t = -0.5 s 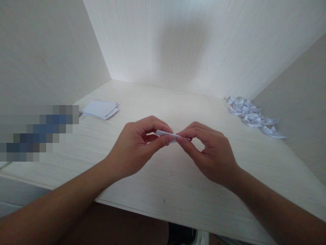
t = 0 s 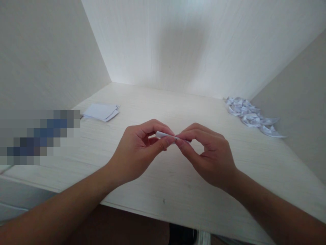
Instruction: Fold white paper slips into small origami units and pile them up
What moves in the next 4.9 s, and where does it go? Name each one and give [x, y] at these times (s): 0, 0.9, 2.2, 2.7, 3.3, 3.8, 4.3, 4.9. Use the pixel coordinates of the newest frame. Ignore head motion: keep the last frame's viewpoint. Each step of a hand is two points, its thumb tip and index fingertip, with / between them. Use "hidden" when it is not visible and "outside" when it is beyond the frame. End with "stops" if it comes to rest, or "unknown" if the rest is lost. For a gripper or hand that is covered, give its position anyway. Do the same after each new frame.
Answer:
small folded white paper slip: [172, 137] [172, 148] [157, 137] [171, 144] [169, 142] [167, 142] [167, 139] [171, 139]
left hand: [176, 138]/[175, 138] [177, 146]/[174, 150] [158, 128]/[153, 135] [174, 142]/[172, 139] [169, 139]/[169, 134] [170, 137]/[166, 138] [168, 131]/[165, 134] [175, 140]/[167, 137]
right hand: [176, 140]/[174, 144] [176, 146]/[176, 154] [183, 128]/[182, 133] [175, 140]/[175, 142] [173, 140]/[173, 145] [171, 147]/[170, 147] [171, 142]/[168, 143] [171, 138]/[173, 142]

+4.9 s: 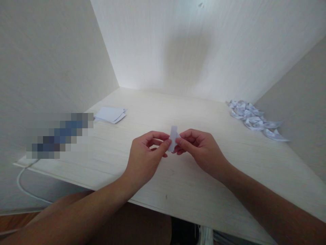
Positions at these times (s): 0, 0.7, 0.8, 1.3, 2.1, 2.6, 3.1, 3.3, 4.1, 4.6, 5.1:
small folded white paper slip: [173, 140] [175, 137] [174, 137] [171, 138] [172, 140] [169, 139] [167, 141] [169, 142] [172, 143] [177, 149] [177, 150]
left hand: [176, 141]/[170, 138] [175, 140]/[171, 141] [176, 140]/[170, 141] [172, 135]/[170, 139] [173, 138]/[168, 150] [179, 144]/[169, 150] [177, 146]/[170, 151] [176, 144]/[169, 145] [175, 141]/[173, 135] [177, 150]/[180, 139] [176, 151]/[181, 140]
right hand: [173, 138]/[175, 142] [173, 139]/[177, 142] [173, 139]/[176, 143] [176, 141]/[172, 140] [177, 143]/[171, 138] [173, 153]/[166, 139] [171, 156]/[166, 141] [171, 153]/[166, 141] [174, 154]/[169, 142] [176, 148]/[174, 144] [176, 146]/[173, 143]

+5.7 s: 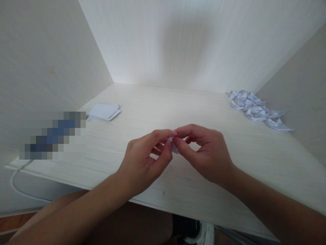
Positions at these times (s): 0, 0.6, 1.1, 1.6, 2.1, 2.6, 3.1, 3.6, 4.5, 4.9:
small folded white paper slip: [173, 145] [173, 142] [174, 144] [174, 146] [174, 155] [175, 156] [169, 143] [166, 143] [164, 141] [164, 145]
left hand: [173, 144]/[177, 135] [172, 146]/[174, 133] [173, 146]/[172, 135] [171, 149]/[171, 136] [173, 155]/[177, 136] [175, 149]/[174, 132] [165, 130]/[166, 129] [164, 129]/[165, 134] [174, 148]/[166, 130] [172, 149]/[166, 129]
right hand: [174, 140]/[170, 137] [173, 141]/[174, 141] [173, 140]/[175, 141] [171, 145]/[175, 140] [172, 150]/[173, 141] [171, 146]/[172, 139] [173, 140]/[169, 139] [172, 154]/[166, 140] [169, 154]/[164, 141] [172, 155]/[162, 141]

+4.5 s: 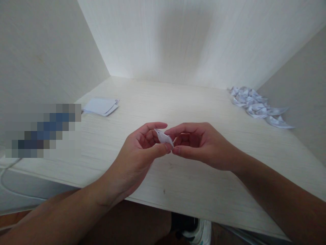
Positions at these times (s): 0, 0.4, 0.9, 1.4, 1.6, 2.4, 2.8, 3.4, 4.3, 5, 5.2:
small folded white paper slip: [165, 138] [165, 143] [164, 141] [161, 138] [162, 137] [159, 133] [159, 133] [166, 131] [175, 138] [180, 152] [183, 159]
left hand: [176, 145]/[167, 127] [174, 146]/[167, 126] [171, 147]/[166, 125] [170, 142]/[163, 120] [169, 141]/[162, 119] [168, 137]/[159, 117] [167, 135]/[158, 116] [153, 120]/[163, 116] [159, 130]/[168, 130] [171, 148]/[172, 132] [176, 155]/[175, 142]
right hand: [171, 152]/[165, 138] [173, 153]/[163, 138] [169, 153]/[161, 138] [171, 147]/[164, 135] [172, 145]/[165, 136] [166, 144]/[169, 142] [166, 152]/[169, 142] [178, 135]/[180, 134] [192, 138]/[188, 133] [195, 141]/[191, 137] [193, 145]/[188, 140]

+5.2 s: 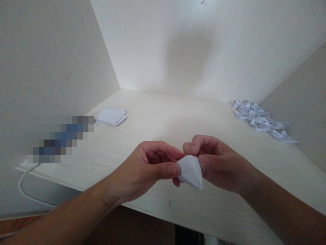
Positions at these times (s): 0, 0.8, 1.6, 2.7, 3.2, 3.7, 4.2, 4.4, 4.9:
small folded white paper slip: [190, 171] [194, 189] [177, 148] [177, 153] [179, 155] [177, 137] [182, 116] [179, 119] [181, 120]
left hand: [184, 167]/[183, 155] [189, 182]/[184, 185] [182, 147]/[170, 144] [175, 151]/[178, 151] [175, 152]/[178, 147] [175, 135]/[176, 131] [179, 114]/[179, 107] [180, 116]/[179, 109] [182, 120]/[181, 115]
right hand: [199, 159]/[195, 153] [200, 174]/[192, 164] [180, 147]/[178, 150] [179, 147]/[179, 154] [179, 147]/[181, 157] [172, 142]/[178, 148] [173, 116]/[179, 122] [173, 117]/[181, 123] [177, 117]/[184, 123]

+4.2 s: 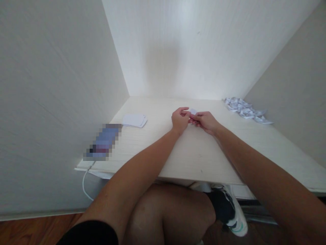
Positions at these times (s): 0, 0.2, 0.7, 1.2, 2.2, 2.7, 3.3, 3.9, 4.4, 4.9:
small folded white paper slip: [193, 114] [191, 116] [193, 117] [193, 120] [192, 116] [193, 116] [194, 116] [195, 116] [195, 118] [192, 119]
left hand: [189, 113]/[189, 108] [190, 114]/[189, 109] [193, 117]/[192, 113] [195, 115]/[193, 117] [191, 114]/[189, 111] [192, 112]/[191, 114] [193, 112]/[193, 115] [192, 114]/[193, 116] [193, 116]/[193, 115] [190, 121]/[192, 115]
right hand: [187, 115]/[192, 119] [187, 115]/[193, 119] [191, 115]/[195, 120] [194, 117]/[195, 121] [191, 118]/[194, 122] [193, 119]/[194, 122] [190, 116]/[193, 123] [190, 116]/[193, 123] [190, 119]/[195, 124] [192, 124]/[194, 118]

